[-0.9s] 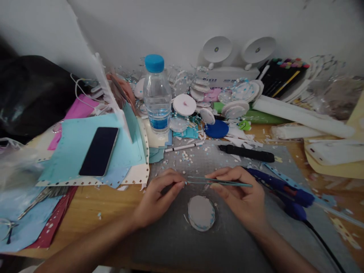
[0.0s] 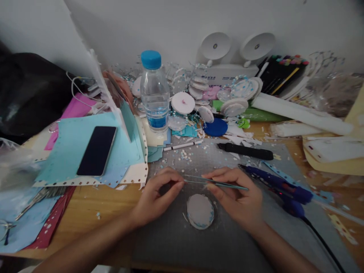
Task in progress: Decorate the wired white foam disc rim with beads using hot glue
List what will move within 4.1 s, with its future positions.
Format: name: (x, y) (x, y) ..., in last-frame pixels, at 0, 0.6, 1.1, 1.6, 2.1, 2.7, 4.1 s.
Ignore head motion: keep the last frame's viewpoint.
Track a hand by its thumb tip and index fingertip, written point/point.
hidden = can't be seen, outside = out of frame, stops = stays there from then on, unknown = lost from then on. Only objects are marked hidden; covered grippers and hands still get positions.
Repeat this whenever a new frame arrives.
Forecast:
teal tweezers: (217, 183) (207, 187) (217, 180) (218, 181) (218, 180) (219, 182) (214, 182)
left hand: (182, 183)/(185, 186) (159, 168)/(161, 182) (166, 173)/(170, 182) (184, 190)/(187, 182) (185, 190)/(186, 188) (184, 189)/(184, 191) (187, 194)/(186, 194)
right hand: (210, 185)/(215, 185) (198, 188)/(200, 190) (209, 179)/(214, 182) (213, 181)/(219, 183) (214, 180)/(220, 181) (213, 183)/(219, 184) (211, 181)/(215, 183)

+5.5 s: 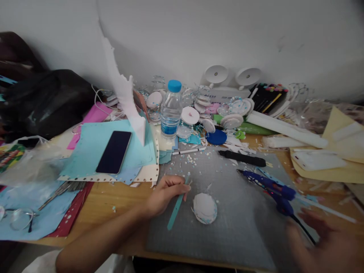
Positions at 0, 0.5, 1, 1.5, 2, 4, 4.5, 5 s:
teal tweezers: (178, 204) (179, 203) (179, 206) (183, 206) (183, 207) (181, 206) (182, 206) (185, 207)
blue hot glue gun: (271, 187) (280, 175) (232, 172) (232, 176) (231, 176) (286, 194) stops
left hand: (190, 187)/(183, 201) (190, 189)/(183, 202) (191, 192)/(180, 206) (197, 195)/(180, 207) (197, 197)/(177, 206) (191, 192)/(184, 205) (191, 191)/(185, 205) (190, 184)/(189, 200)

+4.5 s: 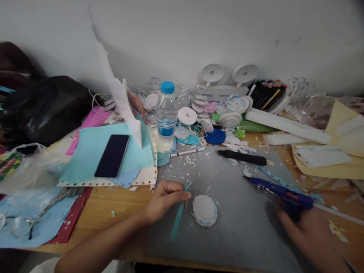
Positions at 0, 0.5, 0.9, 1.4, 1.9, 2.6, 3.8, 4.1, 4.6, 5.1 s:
wired white foam disc: (205, 210) (205, 210) (205, 210) (205, 210) (205, 201) (205, 201) (206, 202) stops
teal tweezers: (180, 210) (183, 211) (182, 204) (242, 166) (247, 166) (239, 176) (242, 180) (241, 183) (238, 176) (230, 176)
left hand: (189, 194)/(183, 209) (188, 187)/(187, 203) (183, 180)/(166, 195) (208, 244)/(205, 187) (203, 218)/(204, 185) (202, 217)/(204, 186) (202, 216)/(204, 189) (202, 217)/(203, 189) (203, 219)/(204, 190) (202, 222)/(203, 193)

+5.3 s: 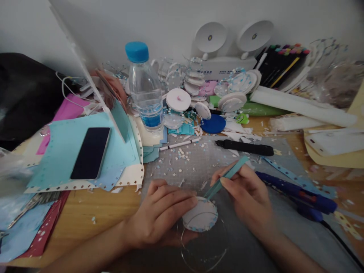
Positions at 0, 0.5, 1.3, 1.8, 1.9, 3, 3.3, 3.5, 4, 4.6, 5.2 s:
wired white foam disc: (200, 214) (200, 221) (201, 229) (197, 221) (197, 221) (197, 221) (197, 221) (184, 218) (219, 176) (192, 191) (185, 200)
teal tweezers: (226, 177) (232, 184) (242, 167) (231, 184) (225, 185) (221, 171) (203, 186) (200, 192) (262, 156) (216, 186) (221, 171)
left hand: (193, 230)/(197, 201) (195, 243)/(198, 203) (196, 250)/(202, 207) (193, 250)/(199, 195) (188, 236)/(194, 192) (155, 167)/(154, 182) (158, 171)/(158, 186) (158, 168)/(158, 182) (123, 148)/(119, 167) (179, 195)/(184, 174) (171, 186)/(179, 179)
right hand: (223, 179)/(221, 178) (224, 185)/(224, 185) (230, 165)/(235, 166) (214, 188)/(222, 181) (214, 190)/(221, 184) (214, 170)/(217, 170) (201, 186)/(198, 193) (203, 193)/(205, 203) (259, 154)/(260, 175) (227, 191)/(220, 200) (214, 170)/(205, 159)

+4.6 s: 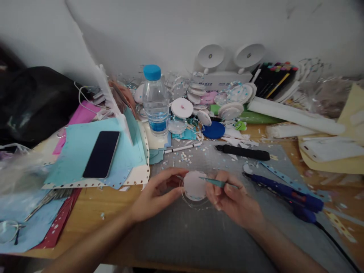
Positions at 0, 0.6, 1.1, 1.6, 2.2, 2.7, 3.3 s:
wired white foam disc: (195, 186) (189, 194) (184, 200) (190, 212) (188, 215) stops
teal tweezers: (216, 182) (220, 171) (213, 172) (212, 165) (207, 169) (213, 170) (207, 171)
left hand: (183, 190)/(187, 172) (176, 183)/(183, 177) (172, 182)/(179, 180) (184, 197)/(192, 197) (175, 180)/(185, 183) (167, 173)/(175, 177) (168, 174)/(175, 178)
right hand: (225, 185)/(219, 195) (214, 170)/(206, 159) (209, 170)/(203, 165) (210, 167)/(206, 164) (208, 170)/(205, 171) (211, 171)/(208, 171) (208, 171)/(204, 172)

